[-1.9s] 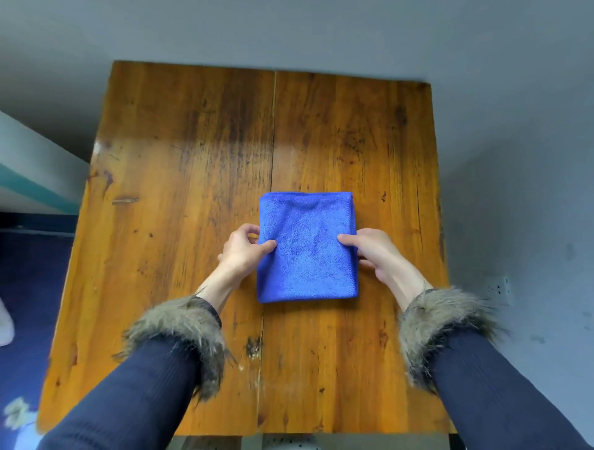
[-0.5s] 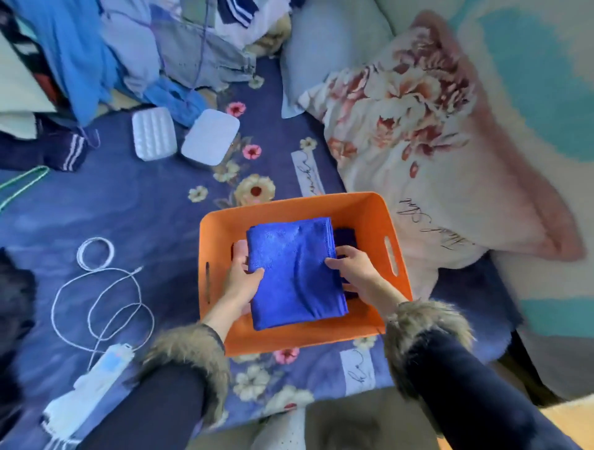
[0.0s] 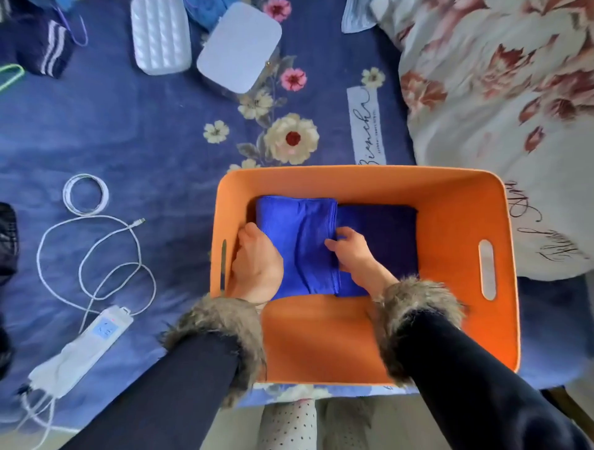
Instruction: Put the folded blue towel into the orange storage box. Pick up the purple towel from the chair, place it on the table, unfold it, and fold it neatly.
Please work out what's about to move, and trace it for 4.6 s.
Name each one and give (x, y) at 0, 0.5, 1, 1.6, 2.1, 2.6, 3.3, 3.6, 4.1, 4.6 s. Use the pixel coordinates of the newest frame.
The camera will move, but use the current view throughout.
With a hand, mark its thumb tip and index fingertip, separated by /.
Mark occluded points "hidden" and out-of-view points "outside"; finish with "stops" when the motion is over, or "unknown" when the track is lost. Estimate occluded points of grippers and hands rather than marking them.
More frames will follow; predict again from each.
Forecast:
left hand: (262, 243)/(251, 228) (285, 284)/(282, 215) (299, 264)/(294, 220) outside unknown
right hand: (324, 242)/(325, 234) (321, 287)/(314, 223) (334, 268)/(351, 227) outside unknown

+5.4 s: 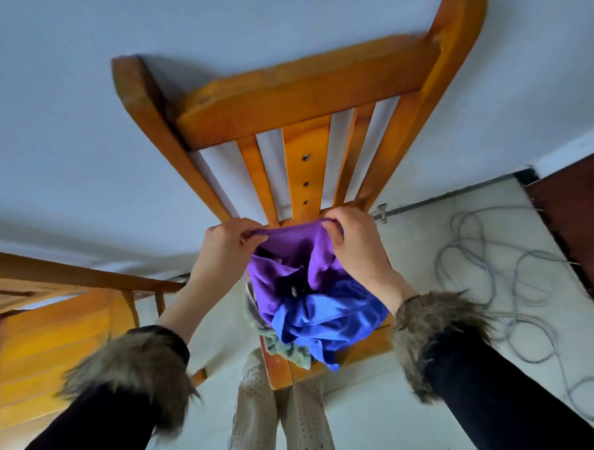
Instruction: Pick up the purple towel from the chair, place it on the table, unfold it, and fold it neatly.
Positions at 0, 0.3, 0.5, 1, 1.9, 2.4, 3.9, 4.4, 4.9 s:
purple towel: (292, 255) (290, 229) (229, 200) hidden hidden hidden outside outside outside
left hand: (261, 233)/(264, 227) (194, 193)/(206, 190) outside unknown
right hand: (326, 220)/(324, 221) (321, 169)/(319, 173) (204, 29)/(229, 54) unknown

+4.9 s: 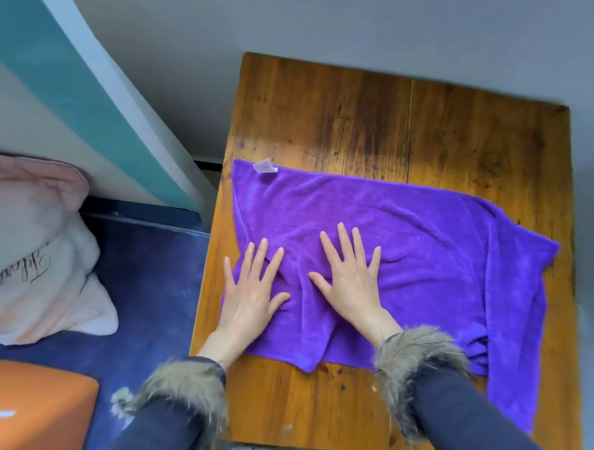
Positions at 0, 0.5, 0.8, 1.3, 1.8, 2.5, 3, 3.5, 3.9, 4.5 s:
purple towel: (381, 274) (371, 274) (370, 274) (372, 279) (414, 284) (408, 284) (401, 280) (392, 296) (322, 287) (318, 279)
left hand: (287, 295)/(278, 251) (280, 304)/(273, 264) (342, 305)/(337, 254) (429, 311)/(432, 265) (448, 322)/(444, 267) (490, 305)/(484, 311) (492, 298)/(500, 312) (415, 287)/(416, 299) (245, 278)/(247, 281) (259, 292)/(231, 260)
right hand: (310, 274)/(324, 231) (295, 280)/(313, 228) (384, 282)/(389, 253) (540, 282)/(546, 277) (592, 274)/(586, 280) (545, 253)/(537, 249) (503, 225)/(513, 231) (472, 194)/(468, 194) (290, 192)/(290, 168) (337, 252)/(348, 213)

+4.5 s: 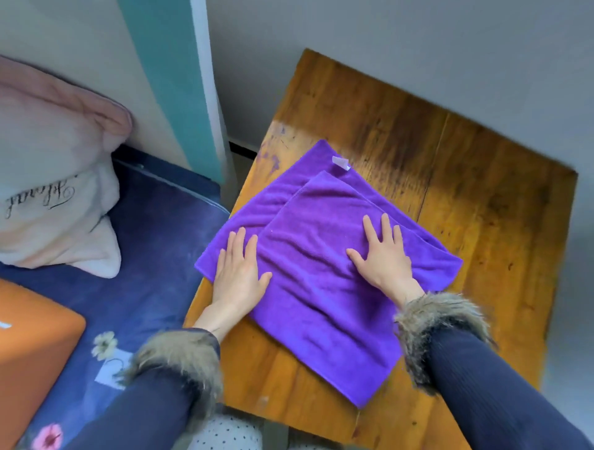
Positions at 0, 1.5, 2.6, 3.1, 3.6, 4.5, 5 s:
purple towel: (325, 269) (379, 335) (390, 340) (579, 323) outside outside outside
left hand: (268, 268)/(250, 232) (308, 238)/(299, 242) (309, 218)/(308, 226) (384, 149)/(409, 148) unknown
right hand: (348, 250)/(366, 217) (462, 260)/(460, 261) (487, 259)/(495, 264) outside outside outside outside

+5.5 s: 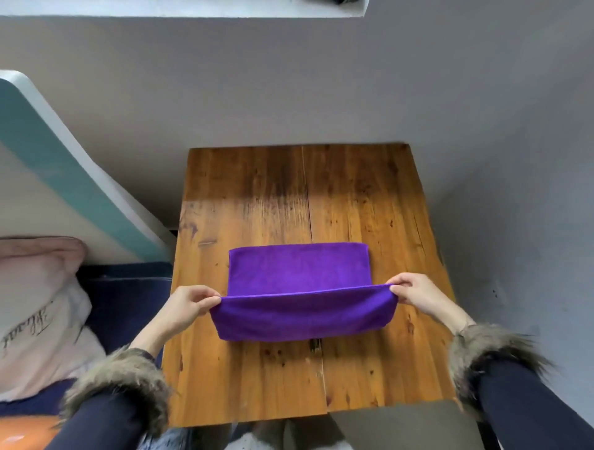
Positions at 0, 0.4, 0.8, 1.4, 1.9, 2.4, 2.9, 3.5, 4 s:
purple towel: (302, 297) (299, 279) (298, 280) (299, 279) (300, 279) (300, 279) (299, 280) (298, 278) (335, 275)
left hand: (219, 299)/(222, 304) (229, 249)/(231, 251) (232, 245)/(234, 248) (286, 271)/(284, 252) (277, 305)/(276, 282) (226, 287)/(219, 283) (232, 285)/(228, 289) (241, 282)/(243, 273) (340, 265)/(338, 254)
right hand: (394, 291)/(386, 288) (376, 250)/(370, 246) (367, 241)/(362, 240) (325, 265)/(329, 246) (324, 292)/(328, 270) (297, 299)/(301, 275) (290, 305)/(300, 281) (286, 302)/(294, 275) (372, 295)/(365, 291)

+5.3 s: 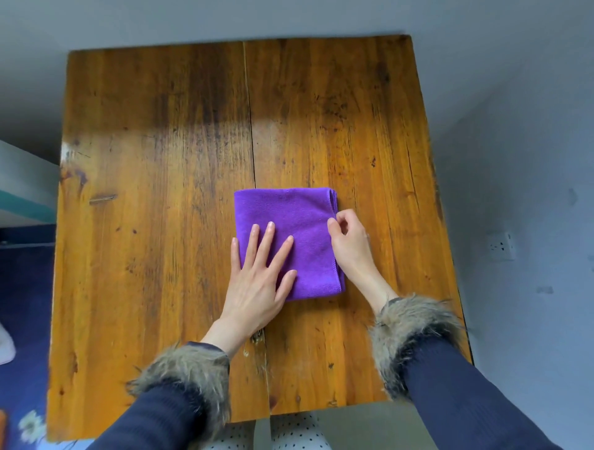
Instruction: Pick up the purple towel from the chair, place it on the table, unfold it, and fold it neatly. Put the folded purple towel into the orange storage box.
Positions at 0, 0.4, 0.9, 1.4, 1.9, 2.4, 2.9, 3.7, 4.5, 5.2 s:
purple towel: (289, 243) (290, 242) (289, 241) (288, 244) (289, 244) (289, 244) (291, 246) (90, 368) outside outside
left hand: (292, 270)/(288, 237) (301, 276)/(296, 240) (304, 276)/(299, 238) (277, 235)/(271, 199) (281, 271)/(279, 235) (228, 247)/(227, 231) (256, 253)/(245, 230) (32, 425)/outside outside outside
right hand: (331, 218)/(331, 225) (331, 215)/(333, 223) (339, 253)/(348, 234) (310, 227)/(316, 197) (309, 257)/(312, 225) (338, 243)/(344, 228) (323, 231)/(325, 236) (129, 308)/(122, 303) outside outside

